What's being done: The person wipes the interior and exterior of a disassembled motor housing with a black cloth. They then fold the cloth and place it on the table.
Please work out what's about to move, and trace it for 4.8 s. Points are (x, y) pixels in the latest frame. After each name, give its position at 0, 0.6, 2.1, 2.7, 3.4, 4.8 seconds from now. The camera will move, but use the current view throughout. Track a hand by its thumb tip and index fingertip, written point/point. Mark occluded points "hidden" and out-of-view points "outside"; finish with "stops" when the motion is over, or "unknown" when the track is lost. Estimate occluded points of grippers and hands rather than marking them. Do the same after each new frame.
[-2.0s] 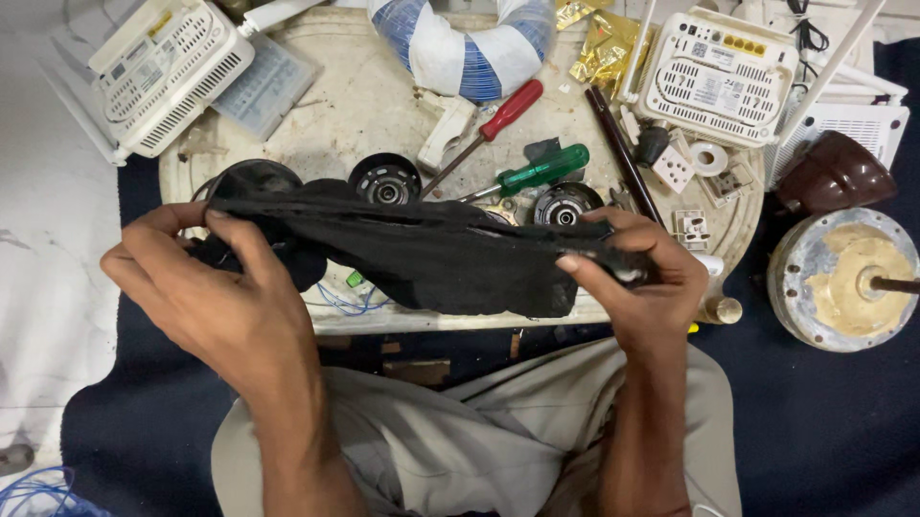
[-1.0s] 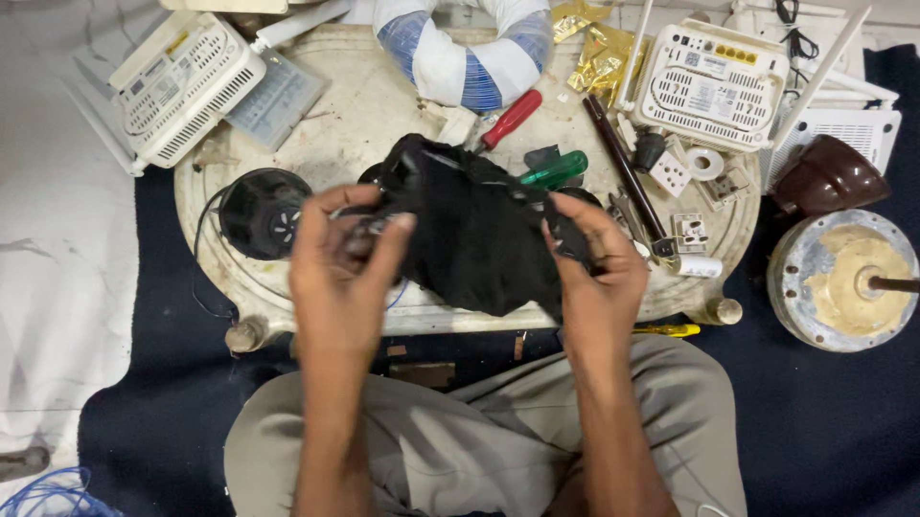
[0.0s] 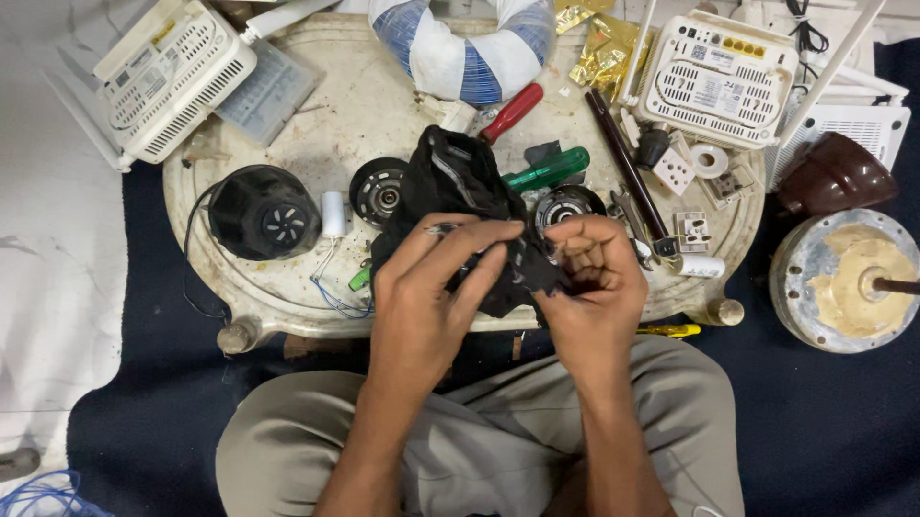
black cloth: (457, 198) (481, 232) (503, 246) (472, 200) (447, 197) (579, 230)
left hand: (501, 248)/(508, 218) (515, 334)/(517, 309) (474, 244)/(468, 196) (506, 240)/(480, 214) (524, 250)/(529, 223) (570, 325)/(518, 256)
right hand: (525, 264)/(555, 228) (587, 231)/(593, 215) (571, 233)/(572, 213) (531, 253)/(585, 180) (539, 246)/(567, 215) (687, 234)/(716, 212)

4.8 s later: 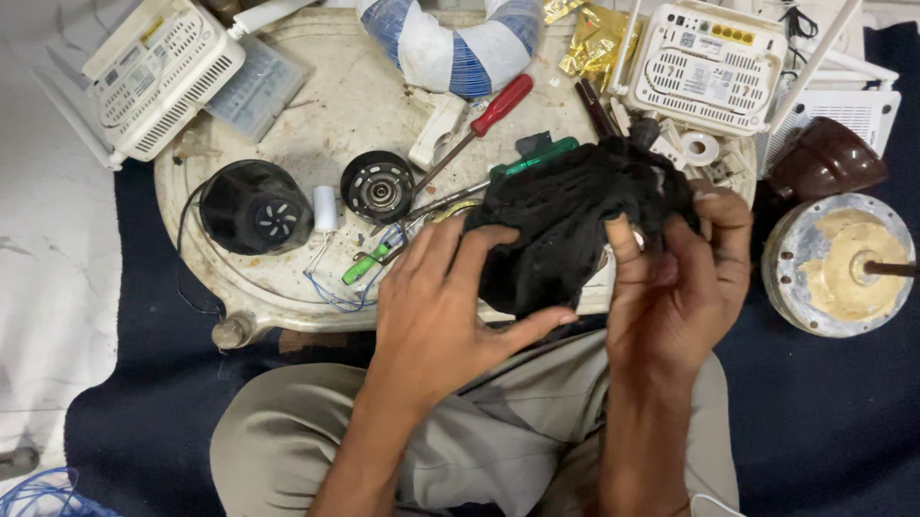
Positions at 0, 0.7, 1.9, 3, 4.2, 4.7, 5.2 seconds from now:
black cloth: (568, 218) (494, 223) (537, 245) (519, 260) (533, 258) (503, 257) (506, 244)
left hand: (561, 312)/(508, 245) (420, 215)/(392, 218) (456, 259)/(435, 187) (420, 215)/(432, 208) (443, 239)/(435, 239) (375, 191)/(377, 188) (407, 174)/(403, 170)
right hand: (676, 220)/(704, 197) (635, 251)/(609, 195) (646, 203)/(635, 177) (628, 198)/(658, 155) (642, 204)/(657, 172) (617, 205)/(617, 175) (619, 196)/(624, 175)

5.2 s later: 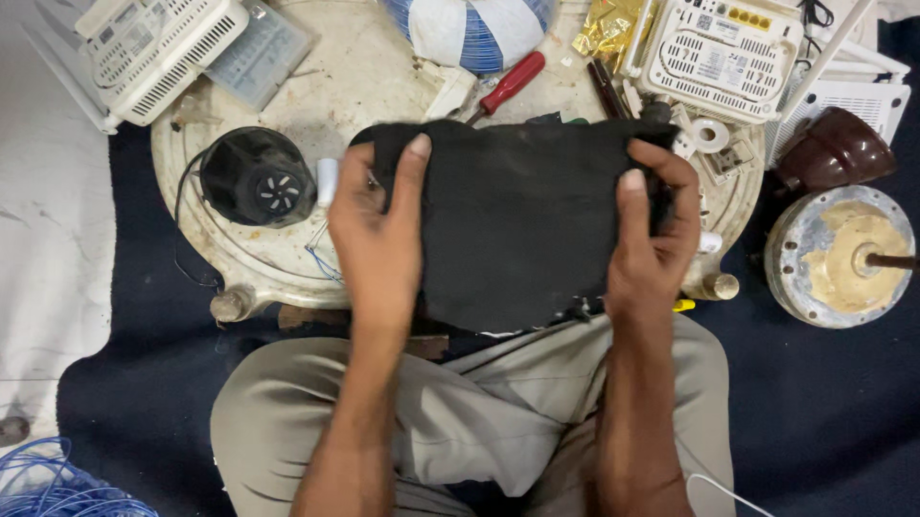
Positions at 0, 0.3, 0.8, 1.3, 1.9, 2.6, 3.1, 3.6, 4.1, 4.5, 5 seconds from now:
black cloth: (515, 223) (523, 196) (496, 187) (496, 217) (488, 206) (473, 200) (475, 180) (500, 175) (484, 172) (502, 188) (530, 186)
left hand: (417, 146)/(413, 142) (406, 153)/(415, 154) (396, 167)/(403, 146) (425, 187)/(417, 128) (382, 177)/(358, 137) (402, 184)/(393, 157) (402, 187)/(386, 155) (441, 193)/(409, 133) (479, 207)/(477, 169) (481, 206)/(475, 177) (524, 235)/(494, 175)
right hand: (631, 177)/(637, 156) (600, 219)/(689, 125) (575, 229)/(604, 162) (606, 192)/(608, 160) (561, 242)/(572, 211) (595, 212)/(608, 191) (578, 214)/(607, 143) (571, 198)/(641, 147) (501, 230)/(557, 170) (570, 193)/(649, 143) (546, 197)/(593, 163)

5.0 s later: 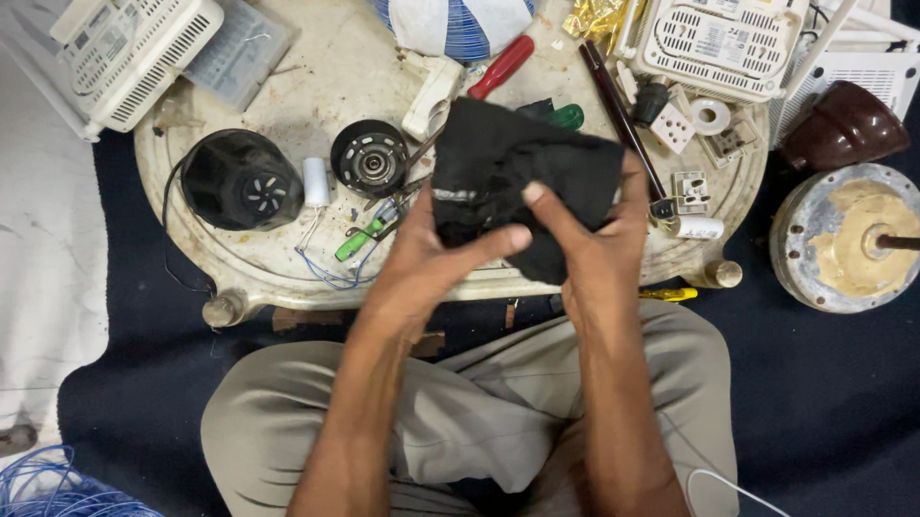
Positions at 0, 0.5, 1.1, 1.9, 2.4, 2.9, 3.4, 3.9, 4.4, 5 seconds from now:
black cloth: (517, 180) (512, 195) (528, 190) (523, 195) (507, 232) (518, 212) (486, 186) (466, 182) (520, 183) (531, 167)
left hand: (512, 230)/(481, 169) (498, 231)/(476, 173) (465, 194)/(446, 172) (503, 210)/(454, 162) (464, 221)/(485, 202) (516, 239)/(485, 228) (460, 193)/(432, 159) (440, 207)/(437, 192) (477, 206)/(454, 176) (528, 242)/(486, 184)
right hand: (534, 191)/(582, 152) (556, 206)/(547, 171) (539, 217)/(553, 158) (540, 232)/(546, 175) (530, 211)/(540, 193) (545, 210)/(567, 222) (500, 215)/(549, 153) (496, 227)/(510, 205) (516, 200)/(541, 174) (591, 207)/(543, 160)

